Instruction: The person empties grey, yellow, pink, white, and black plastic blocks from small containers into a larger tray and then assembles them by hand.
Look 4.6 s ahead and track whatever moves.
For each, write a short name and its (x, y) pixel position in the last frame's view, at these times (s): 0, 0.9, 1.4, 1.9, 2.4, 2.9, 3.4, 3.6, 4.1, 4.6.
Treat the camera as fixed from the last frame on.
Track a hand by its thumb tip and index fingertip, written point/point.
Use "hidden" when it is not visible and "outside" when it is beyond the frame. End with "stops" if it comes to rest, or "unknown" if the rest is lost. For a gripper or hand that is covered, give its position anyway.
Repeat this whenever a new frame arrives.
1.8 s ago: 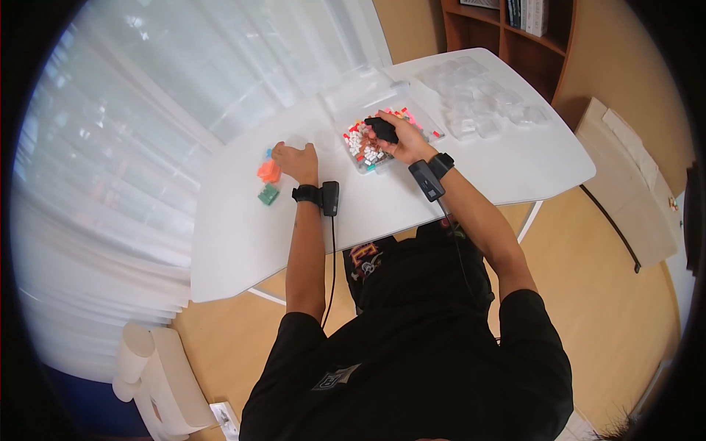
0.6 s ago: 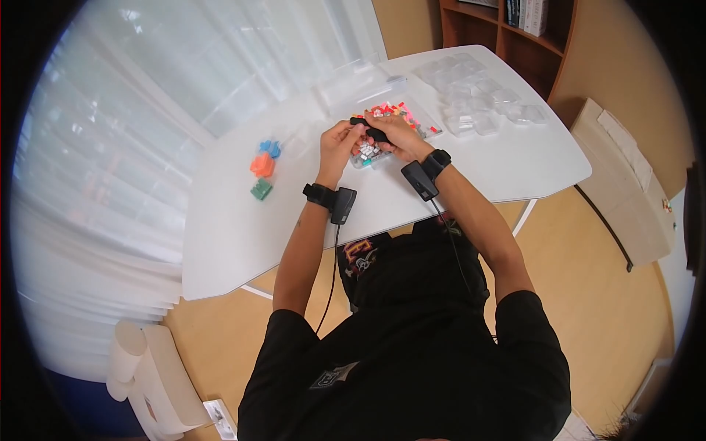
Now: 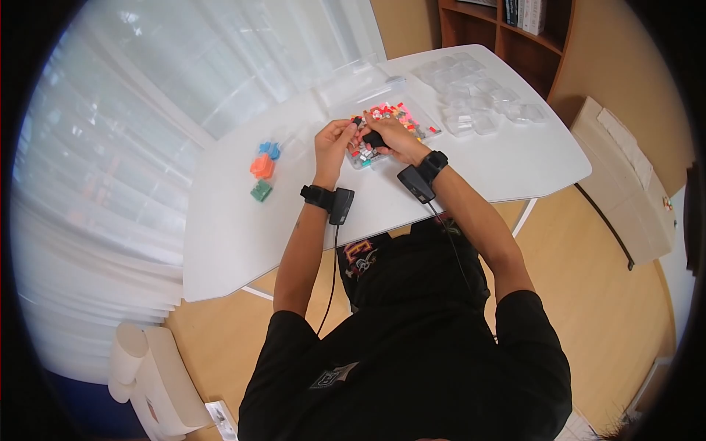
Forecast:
black building block assembly: (371, 136) (368, 133) (364, 129) (372, 128) (365, 132) (361, 128) (364, 135) (332, 124) stops
left hand: (353, 125)/(355, 124) (364, 132)/(368, 131) (354, 126)/(357, 131) (353, 124)/(355, 129) (365, 130)/(361, 131) (363, 133)/(361, 129) (370, 139)/(368, 130) (343, 121)/(342, 123) (334, 119)/(334, 127) (337, 121)/(337, 134)
right hand: (366, 113)/(361, 139) (375, 107)/(370, 130) (367, 115)/(364, 129) (375, 111)/(366, 123) (374, 123)/(363, 123) (377, 121)/(365, 117) (372, 123)/(361, 123) (374, 116)/(363, 121) (371, 116)/(360, 122) (368, 126)/(358, 129)

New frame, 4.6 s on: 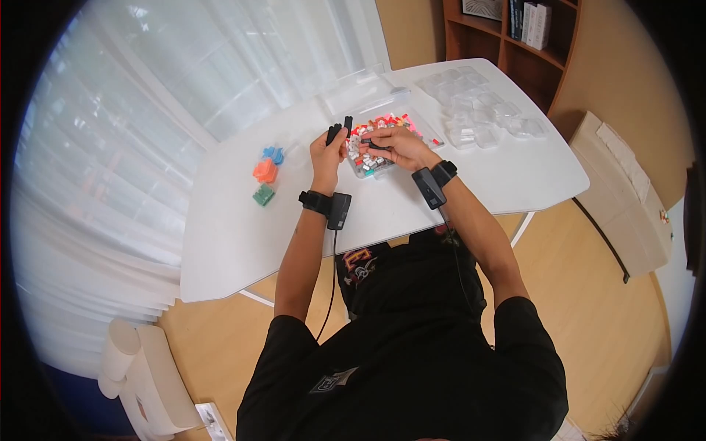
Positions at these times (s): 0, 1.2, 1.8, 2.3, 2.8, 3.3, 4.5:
black building block assembly: (335, 132) (330, 132) (346, 136) (344, 140) (347, 140) stops
left hand: (344, 129)/(343, 142) (337, 129)/(341, 136) (356, 136)/(358, 145) (358, 136)/(363, 141) (362, 137)/(364, 144) (361, 136)/(365, 143) (367, 141)/(368, 142)
right hand: (374, 135)/(364, 138) (359, 184)/(348, 180) (364, 130)/(364, 136) (367, 134)/(367, 143) (369, 133)/(371, 146) stops

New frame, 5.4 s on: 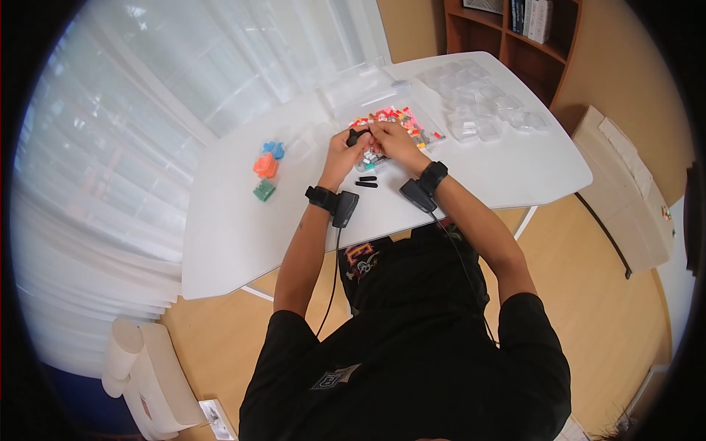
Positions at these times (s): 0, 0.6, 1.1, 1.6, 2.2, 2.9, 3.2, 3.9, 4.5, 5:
black building block assembly: (354, 137) (354, 137) (341, 133) (351, 137) (340, 134) stops
left hand: (367, 133)/(371, 130) (367, 132)/(371, 126) (358, 126)/(364, 122) (366, 128)/(371, 122) (355, 124)/(365, 137) (357, 126)/(360, 140) (358, 128)/(360, 139) (363, 131)/(363, 144) (358, 130)/(362, 125) (358, 128)/(364, 137)
right hand: (370, 124)/(371, 141) (369, 125)/(373, 143) (372, 120)/(375, 137) (376, 122)/(371, 134) (371, 108)/(369, 116) (363, 123)/(364, 133) (364, 121)/(365, 134) (365, 125)/(364, 134) (373, 114)/(372, 114) (363, 127)/(360, 129)

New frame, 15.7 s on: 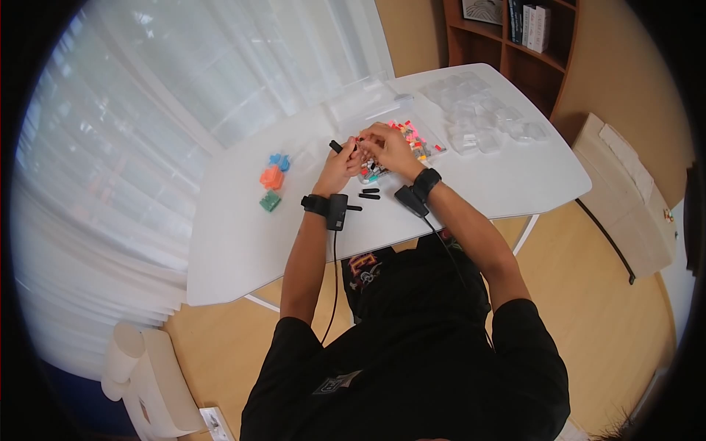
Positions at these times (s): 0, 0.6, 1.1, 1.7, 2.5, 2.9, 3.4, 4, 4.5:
black building block assembly: (336, 147) (338, 146) (339, 146) (358, 141) (351, 148) (351, 149) (360, 144) hidden hidden
left hand: (351, 136)/(355, 155) (351, 138)/(363, 141) (355, 142)/(364, 141) (363, 143)/(366, 147) (364, 144)/(365, 142) (362, 146)/(365, 143) (363, 145)/(366, 144) (352, 136)/(365, 139) (362, 141)/(366, 144)

